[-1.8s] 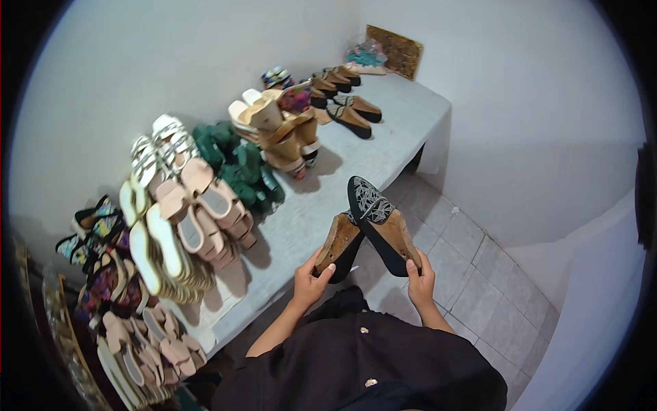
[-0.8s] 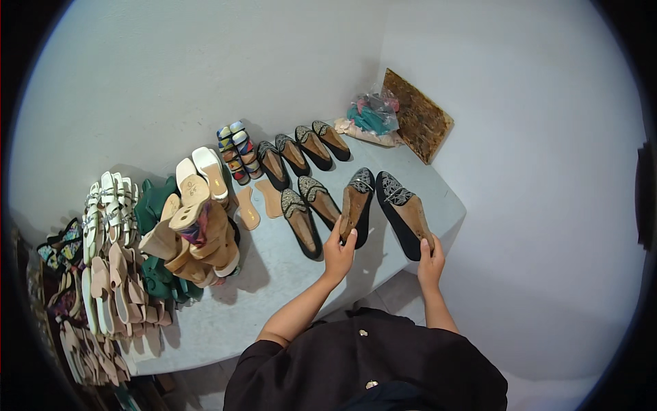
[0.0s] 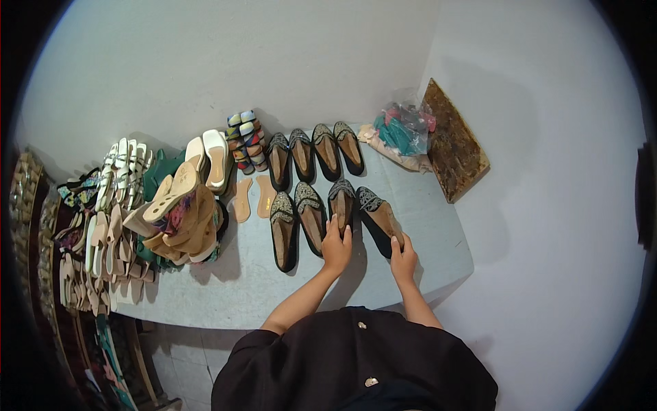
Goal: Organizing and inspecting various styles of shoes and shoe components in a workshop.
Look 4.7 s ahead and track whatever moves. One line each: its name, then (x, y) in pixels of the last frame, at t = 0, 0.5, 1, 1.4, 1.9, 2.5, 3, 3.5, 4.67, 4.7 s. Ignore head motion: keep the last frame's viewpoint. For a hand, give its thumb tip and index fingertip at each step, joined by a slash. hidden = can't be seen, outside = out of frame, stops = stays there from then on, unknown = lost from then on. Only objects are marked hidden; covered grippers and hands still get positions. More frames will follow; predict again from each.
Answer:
black loafer with silver embroidery: (380, 221) (374, 219) (370, 214) stops
left hand: (348, 228)/(335, 216) (346, 243)/(334, 228) (350, 246)/(339, 227) (350, 244)/(349, 222) (320, 253)/(310, 231) (301, 256)/(292, 236) (294, 304)/(288, 291) (202, 366)/(199, 365) (117, 366)/(112, 364) (114, 364)/(110, 363)
right hand: (395, 239)/(400, 233) (388, 243)/(394, 234) (379, 246)/(388, 236) (376, 241)/(386, 230) (345, 241)/(357, 218) (320, 255)/(313, 239) (318, 283)/(320, 276) (243, 325)/(239, 317) (108, 330)/(102, 326) (107, 330)/(102, 327)

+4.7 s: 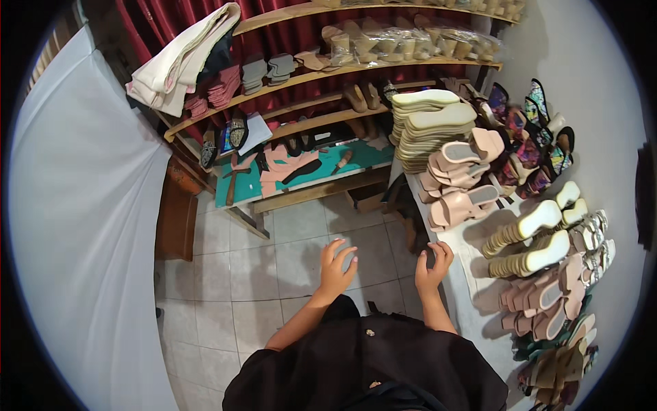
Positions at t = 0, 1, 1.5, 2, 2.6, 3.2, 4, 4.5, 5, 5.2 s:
black loafer with gold embroidery: (292, 144) (292, 144) (292, 144) (286, 147) (334, 198) (419, 301) outside hidden hidden hidden
black loafer with silver embroidery: (306, 140) (306, 140) (306, 140) (306, 141) (367, 206) (427, 352) outside hidden hidden hidden
left hand: (358, 261)/(357, 251) (340, 183)/(335, 176) (299, 165)/(283, 161) (285, 159)/(283, 161) (317, 200)/(318, 197) (392, 293)/(405, 284) outside outside unknown
right hand: (426, 256)/(430, 247) (364, 182)/(367, 173) (305, 159)/(313, 147) (304, 152)/(309, 148) (366, 225)/(379, 223) (387, 378)/(405, 382) outside unknown

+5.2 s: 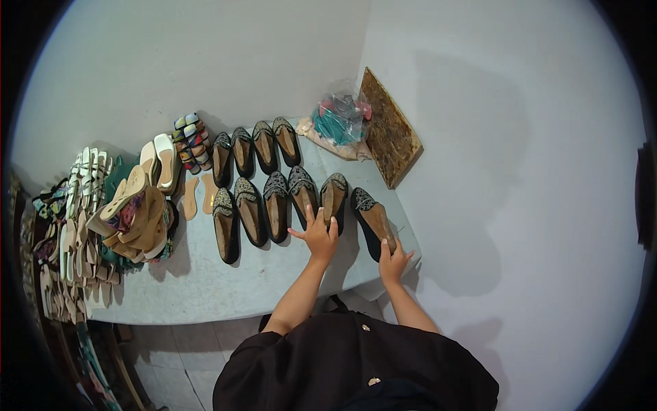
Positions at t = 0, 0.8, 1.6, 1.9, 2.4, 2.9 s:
black loafer with gold embroidery: (333, 202) (327, 190) (332, 191) stops
black loafer with silver embroidery: (374, 223) (356, 195) (357, 189) stops
left hand: (333, 220)/(322, 209) (345, 226)/(342, 206) (346, 235)/(349, 216) (321, 253)/(322, 234) (278, 285)/(269, 266) (203, 342)/(201, 341)
right hand: (385, 242)/(390, 236) (363, 223)/(371, 213) (358, 222)/(370, 206) (343, 238)/(348, 219) (336, 245)/(338, 223) (241, 306)/(241, 300)

